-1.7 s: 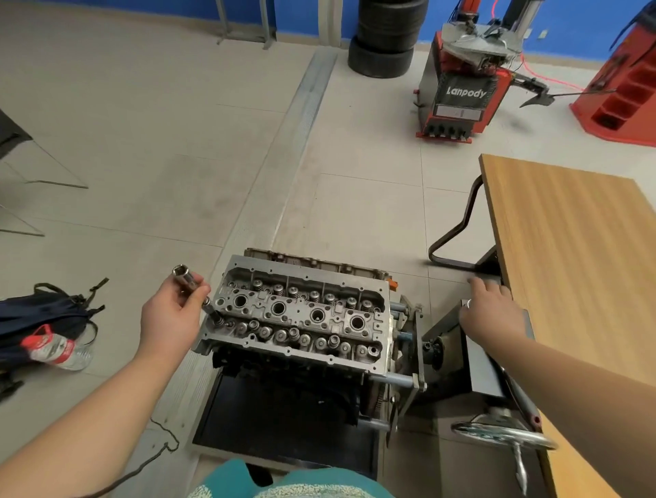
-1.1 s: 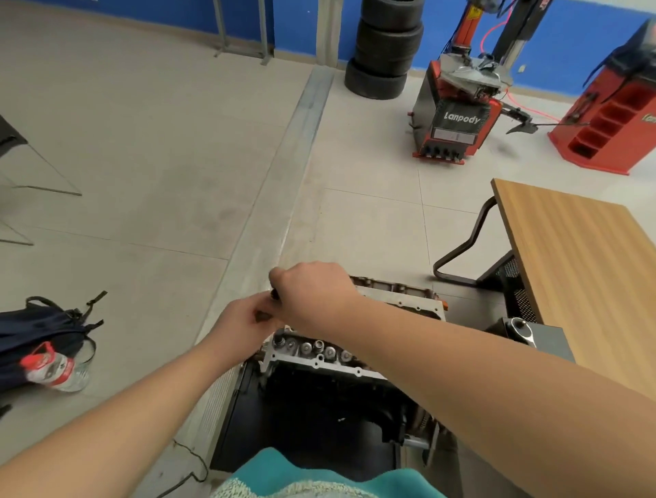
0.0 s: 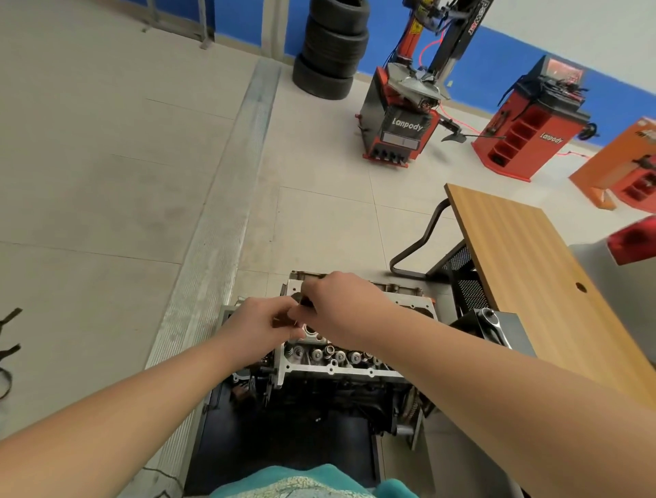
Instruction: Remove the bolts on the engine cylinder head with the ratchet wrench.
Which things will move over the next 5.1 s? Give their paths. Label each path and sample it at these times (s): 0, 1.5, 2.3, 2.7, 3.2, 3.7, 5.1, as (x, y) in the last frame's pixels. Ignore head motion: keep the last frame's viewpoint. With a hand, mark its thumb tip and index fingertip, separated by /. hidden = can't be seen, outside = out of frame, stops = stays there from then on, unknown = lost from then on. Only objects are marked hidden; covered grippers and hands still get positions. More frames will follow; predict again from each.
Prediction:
steel socket extension bar with bit: (304, 306) (303, 312) (302, 318) (302, 319) (307, 313) (306, 309) (306, 315)
right hand: (294, 305)/(317, 303) (324, 311)/(299, 305) (322, 315)/(305, 320) (316, 314)/(305, 316) (295, 321)/(294, 308) (289, 306)/(313, 300) (312, 313)/(297, 314)

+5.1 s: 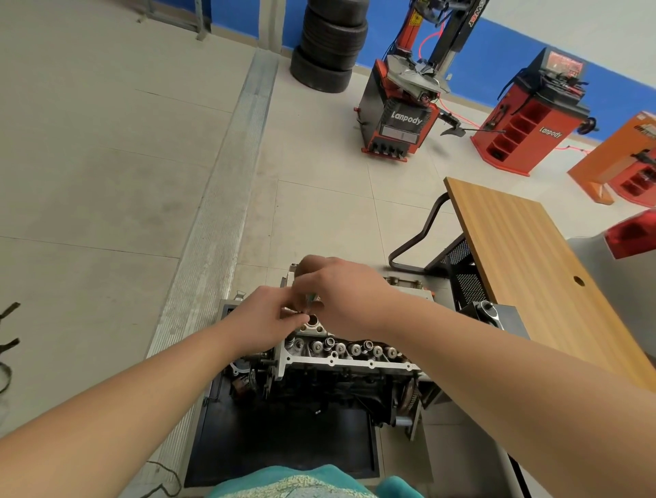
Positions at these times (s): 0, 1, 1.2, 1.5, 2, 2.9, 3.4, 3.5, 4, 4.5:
steel socket extension bar with bit: (306, 306) (302, 300) (305, 303) (306, 303) (306, 298) (296, 288) (239, 323) (248, 331) (289, 304) (292, 338)
bunch of long dark cylinder head bolts: hidden hidden hidden hidden hidden hidden (291, 340) (291, 338) (312, 314) (305, 326)
left hand: (309, 316)/(309, 317) (315, 323)/(312, 308) (310, 317)/(308, 312) (309, 316)/(316, 307) (310, 309)/(310, 315) (311, 274)/(312, 265) (266, 318)/(265, 313) (274, 329)/(277, 319) (310, 306)/(309, 306) (310, 309)/(309, 304)
right hand: (313, 304)/(298, 305) (302, 292)/(309, 290) (306, 308)/(288, 303) (317, 298)/(302, 301) (299, 306)/(286, 300) (293, 342)/(296, 336) (288, 338)/(293, 344) (288, 335)/(293, 336) (329, 301)/(321, 308) (323, 340)/(339, 351)

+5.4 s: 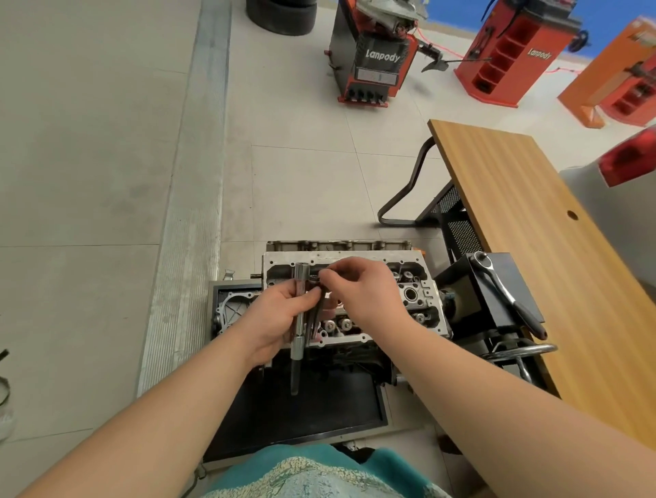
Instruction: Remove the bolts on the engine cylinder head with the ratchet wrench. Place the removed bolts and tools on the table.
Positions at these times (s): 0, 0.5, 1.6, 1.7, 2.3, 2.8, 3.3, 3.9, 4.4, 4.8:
steel socket extension bar with bit: (298, 327) (295, 327) (321, 331) (324, 331) (328, 325) (349, 330) (384, 325) (386, 319) (441, 325) (506, 338)
bunch of long dark cylinder head bolts: (314, 311) (311, 303) (342, 316) (346, 316) (351, 299) (377, 303) (419, 298) (419, 291) (483, 308) (555, 341)
left hand: (318, 291)/(324, 291) (316, 296)/(322, 284) (341, 302)/(347, 293) (345, 303)/(351, 294) (343, 297)/(341, 291) (366, 297)/(354, 286) (403, 291)/(398, 283) (405, 292)/(404, 287) (468, 305)/(467, 296) (539, 328)/(541, 325)
right hand: (323, 272)/(324, 275) (365, 324)/(371, 328) (348, 288)/(345, 288) (348, 288)/(347, 282) (387, 314)/(388, 308) (393, 315)/(393, 311) (429, 278)/(420, 269) (431, 314)/(431, 304) (449, 284)/(431, 290) (524, 312)/(508, 308)

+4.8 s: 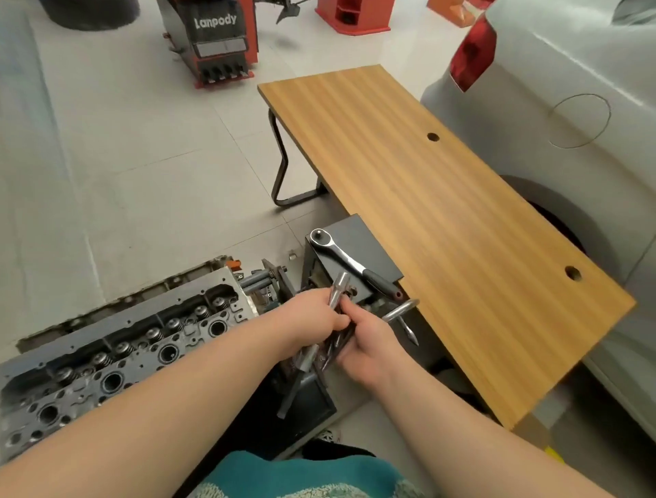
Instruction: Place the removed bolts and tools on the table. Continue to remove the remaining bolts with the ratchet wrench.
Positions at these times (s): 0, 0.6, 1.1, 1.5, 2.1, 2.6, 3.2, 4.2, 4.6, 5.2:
steel socket extension bar with bit: (313, 347) (335, 311) (336, 310) (335, 304) (331, 310) (329, 310) (325, 306) (143, 294) (141, 285) (141, 270)
ratchet wrench with black and red handle: (355, 265) (355, 265) (355, 265) (355, 265) (355, 265) (355, 265) (355, 265) (310, 278) (195, 303) (188, 322)
bunch of long dark cylinder head bolts: (338, 344) (476, 269) (460, 263) (461, 265) (462, 266) (462, 268) (459, 263) stops
left hand: (345, 319)/(351, 311) (354, 286)/(358, 279) (348, 283)/(351, 277) (346, 277)/(349, 270) (342, 281)/(344, 273) (340, 282)/(342, 273) (342, 266)/(338, 267) (176, 277)/(176, 309) (167, 278)/(154, 310) (166, 264)/(144, 295)
right hand: (338, 299)/(320, 302) (479, 284)/(478, 280) (460, 273)/(469, 263) (458, 274)/(472, 264) (457, 276)/(474, 264) (458, 278)/(472, 264) (391, 242)/(388, 231) (268, 235)/(282, 270) (123, 243)/(177, 299) (125, 242)/(152, 300)

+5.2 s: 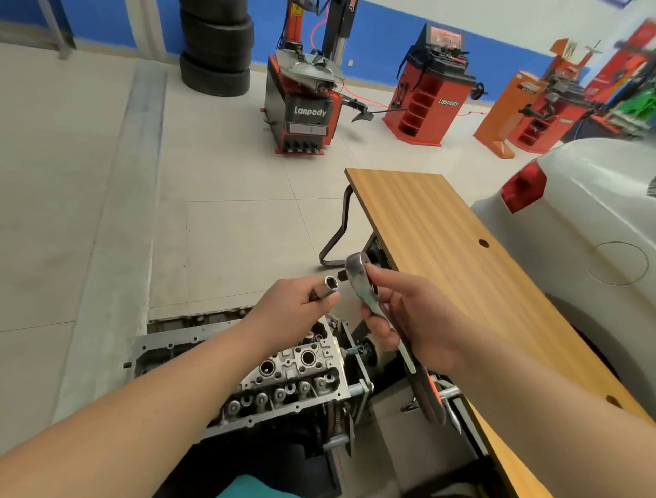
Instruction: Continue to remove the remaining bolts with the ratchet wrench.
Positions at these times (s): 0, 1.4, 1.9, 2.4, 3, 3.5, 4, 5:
steel socket extension bar with bit: (320, 291) (339, 316) (331, 312) (343, 310) (347, 312) hidden hidden (339, 315)
ratchet wrench with black and red handle: (395, 334) (392, 314) (367, 301) (381, 306) (412, 336) (409, 330) (416, 319) (401, 300)
left hand: (336, 292)/(319, 310) (291, 363)/(268, 312) (289, 362)/(266, 314) (336, 317)/(356, 315) (376, 302)/(377, 285) (387, 331)/(368, 315) (401, 315)/(365, 306) (345, 313)/(349, 300)
right hand: (360, 271)/(363, 313) (346, 303)/(362, 302) (327, 289)/(345, 283) (337, 287)/(358, 289) (367, 323)/(373, 310) (391, 333)/(408, 342) (398, 320)/(405, 329) (375, 300)/(338, 282)

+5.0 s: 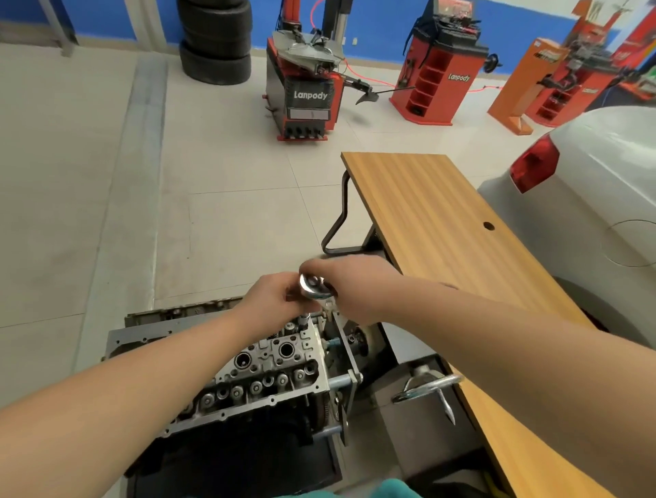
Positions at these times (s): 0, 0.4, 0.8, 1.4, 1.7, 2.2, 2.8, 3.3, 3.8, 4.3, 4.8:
steel socket extension bar with bit: (308, 307) (308, 310) (312, 307) (309, 301) (305, 297) (301, 297) (298, 298) (317, 303) (312, 305) (313, 305) (312, 294)
ratchet wrench with black and red handle: (369, 291) (378, 326) (347, 240) (381, 316) (393, 293) (416, 309) (413, 318) (412, 295) hidden hidden hidden
left hand: (316, 305)/(320, 292) (313, 305)/(325, 294) (319, 307)/(319, 296) (322, 298)/(330, 288) (317, 294)/(320, 290) (314, 295)/(316, 295) (313, 296)/(315, 297) (317, 301)/(327, 299) (306, 306)/(311, 311) stops
right hand: (345, 291)/(306, 273) (333, 303)/(335, 294) (344, 274)/(320, 277) (312, 269)/(308, 272) (316, 241)/(307, 246) (407, 299)/(377, 277) (395, 308)/(384, 273) (313, 282)/(315, 281) (325, 294)/(302, 289) (325, 294)/(310, 293) (310, 294)/(299, 285)

